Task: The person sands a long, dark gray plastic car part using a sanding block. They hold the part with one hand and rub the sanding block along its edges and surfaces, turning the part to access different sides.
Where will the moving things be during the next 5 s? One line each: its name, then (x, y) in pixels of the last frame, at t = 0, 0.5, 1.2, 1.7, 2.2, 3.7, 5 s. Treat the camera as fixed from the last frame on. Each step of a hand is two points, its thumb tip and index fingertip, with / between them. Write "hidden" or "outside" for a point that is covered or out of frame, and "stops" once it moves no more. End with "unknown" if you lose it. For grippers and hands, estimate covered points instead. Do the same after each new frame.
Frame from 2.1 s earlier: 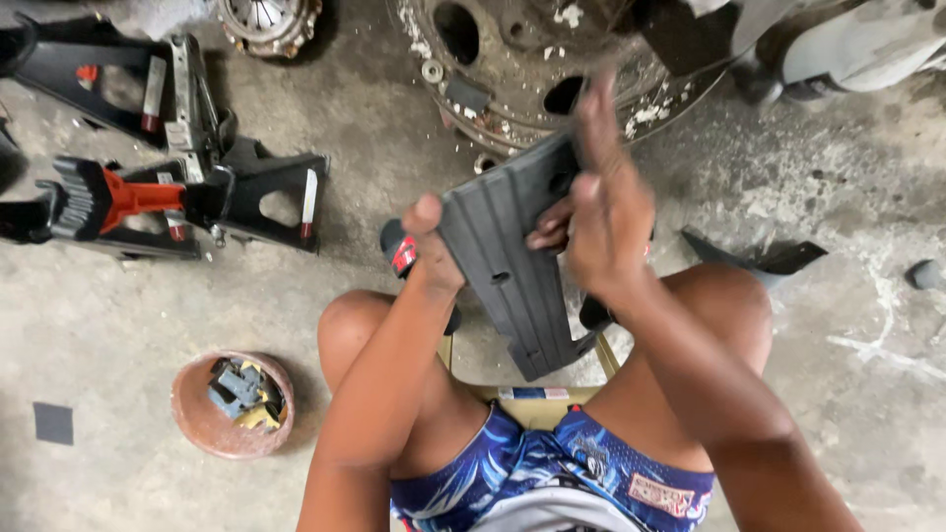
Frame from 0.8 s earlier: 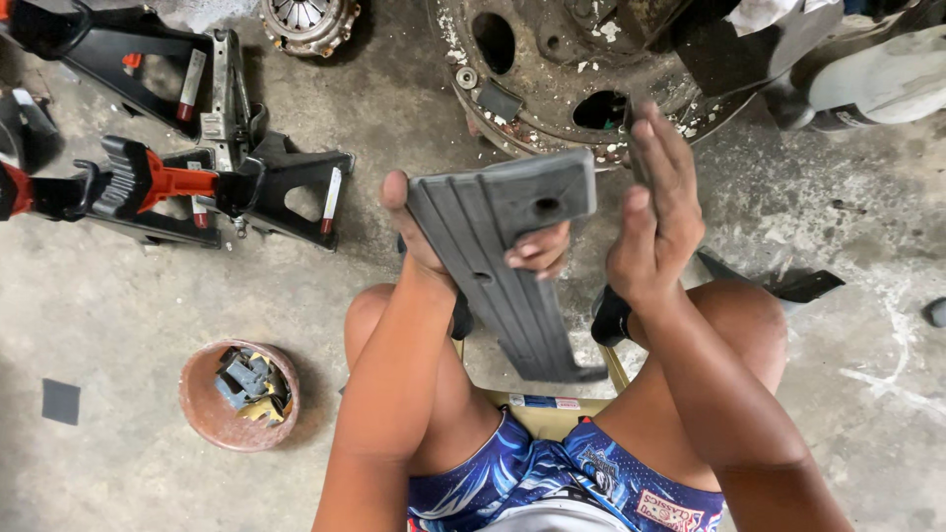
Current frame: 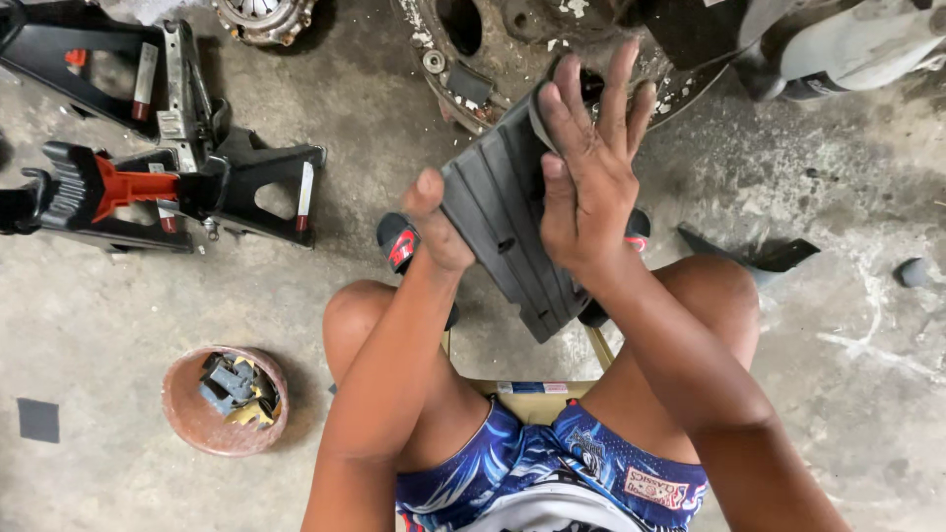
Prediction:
long dark gray ribbed plastic car part: (510, 229) (516, 218) (501, 198) (514, 227) (513, 230) (523, 240) (429, 158)
folded gray sandpaper with yellow backing: (544, 118) (541, 105) (648, 68) (595, 127) (576, 136) (614, 104) hidden
left hand: (418, 159)/(530, 131) (421, 144)/(529, 115) (398, 155)/(527, 103) (398, 135)/(522, 131) (406, 128)/(530, 135) (426, 149)/(557, 154) (264, 199)/(308, 111)
right hand: (541, 164)/(537, 105) (533, 156)/(527, 97) (683, 71)/(653, 47) (582, 130)/(599, 106) (550, 143)/(605, 111) (578, 104)/(620, 89) (467, 233)/(429, 256)

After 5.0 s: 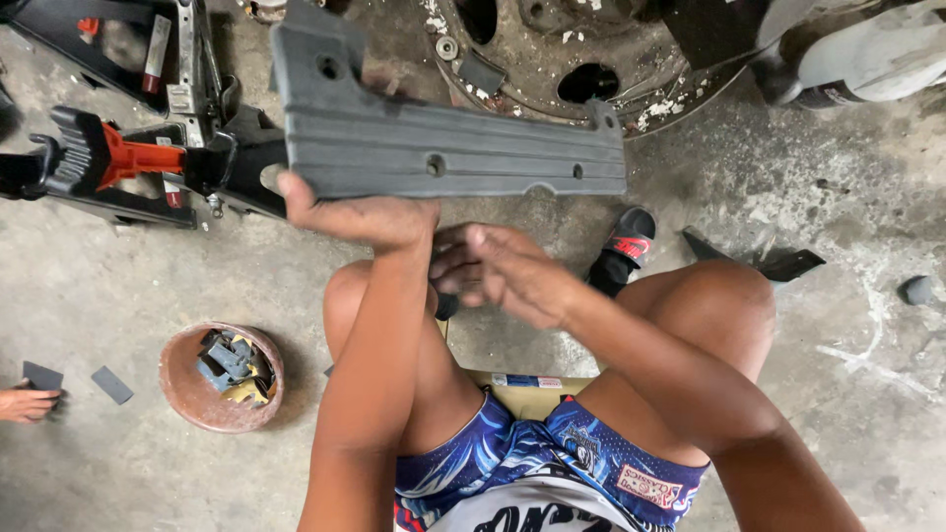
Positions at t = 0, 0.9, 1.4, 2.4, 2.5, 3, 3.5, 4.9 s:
long dark gray ribbed plastic car part: (436, 145) (752, 95) (759, 104) (719, 82) (688, 99) (695, 92) (751, 98) (725, 87)
folded gray sandpaper with yellow backing: hidden (425, 259) (548, 149) (577, 149) (574, 123) (585, 142) (564, 143) (522, 146)
left hand: (269, 176)/(318, 91) (440, 254)/(404, 233) (633, 218)/(590, 134) (661, 225)/(574, 80) (636, 203)/(561, 72) (666, 256)/(585, 110) (636, 242)/(565, 116) (555, 105)/(518, 25)
right hand: (470, 223)/(431, 244) (713, 150)/(727, 74) (816, 117)/(703, 54) (760, 108)/(671, 17) (746, 93)/(628, 33) (766, 86)/(679, 16) (861, 89)/(741, 7) (831, 77)/(709, 1)

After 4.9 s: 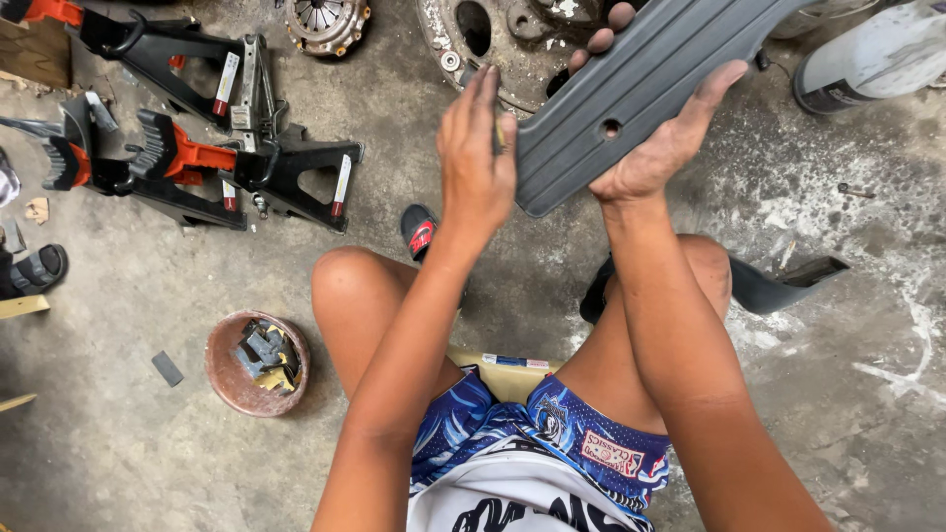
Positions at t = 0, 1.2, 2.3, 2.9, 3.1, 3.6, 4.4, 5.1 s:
long dark gray ribbed plastic car part: (665, 66) (736, 83) (747, 81) (706, 81) (690, 57) (759, 43) (750, 44) (738, 59)
folded gray sandpaper with yellow backing: (500, 133) hidden hidden hidden hidden (512, 75) (495, 88) (486, 93)
left hand: (527, 95)/(489, 28) (605, 136)/(550, 48) (594, 95)/(539, 15) (551, 75)/(518, 21) (555, 79)/(499, 10) (572, 145)/(565, 58) (483, 81)/(503, 59) (451, 72)/(491, 80)
right hand: (761, 51)/outside (727, 83)/(729, 0) (737, 88)/outside (664, 109)/(633, 15) (647, 112)/(625, 18) (807, 43)/outside (856, 8)/outside (849, 19)/outside

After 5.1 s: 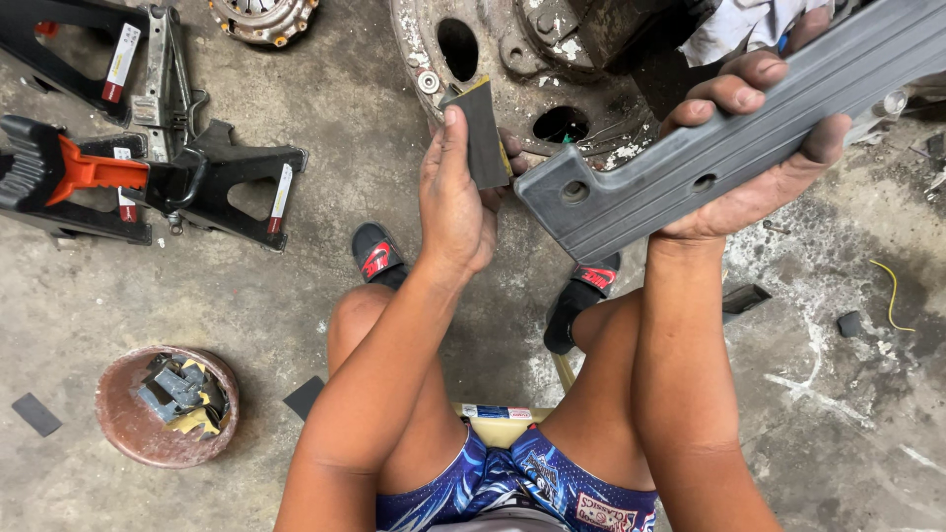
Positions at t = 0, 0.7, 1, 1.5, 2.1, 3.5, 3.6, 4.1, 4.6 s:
long dark gray ribbed plastic car part: (746, 136) (738, 134) (758, 120) (742, 115) (731, 117) (729, 136) (730, 143) (743, 157) (735, 157)
folded gray sandpaper with yellow backing: (482, 133) (469, 114) (533, 144) (550, 139) (551, 132) (470, 111) (483, 132) (500, 142) (509, 151)
left hand: (446, 107)/(486, 118) (479, 130)/(461, 71) (535, 157)/(543, 105) (552, 145)/(551, 105) (548, 135)/(553, 95) (418, 61)/(498, 28) (431, 59)/(518, 66) (462, 68)/(541, 84) (486, 81)/(562, 91)
right hand: (855, 118)/(816, 20) (840, 120)/(781, 26) (854, 135)/(776, 61) (764, 166)/(695, 81) (735, 176)/(684, 90) (821, 130)/(747, 80) (833, 123)/(768, 87) (834, 129)/(779, 116) (832, 122)/(783, 99)

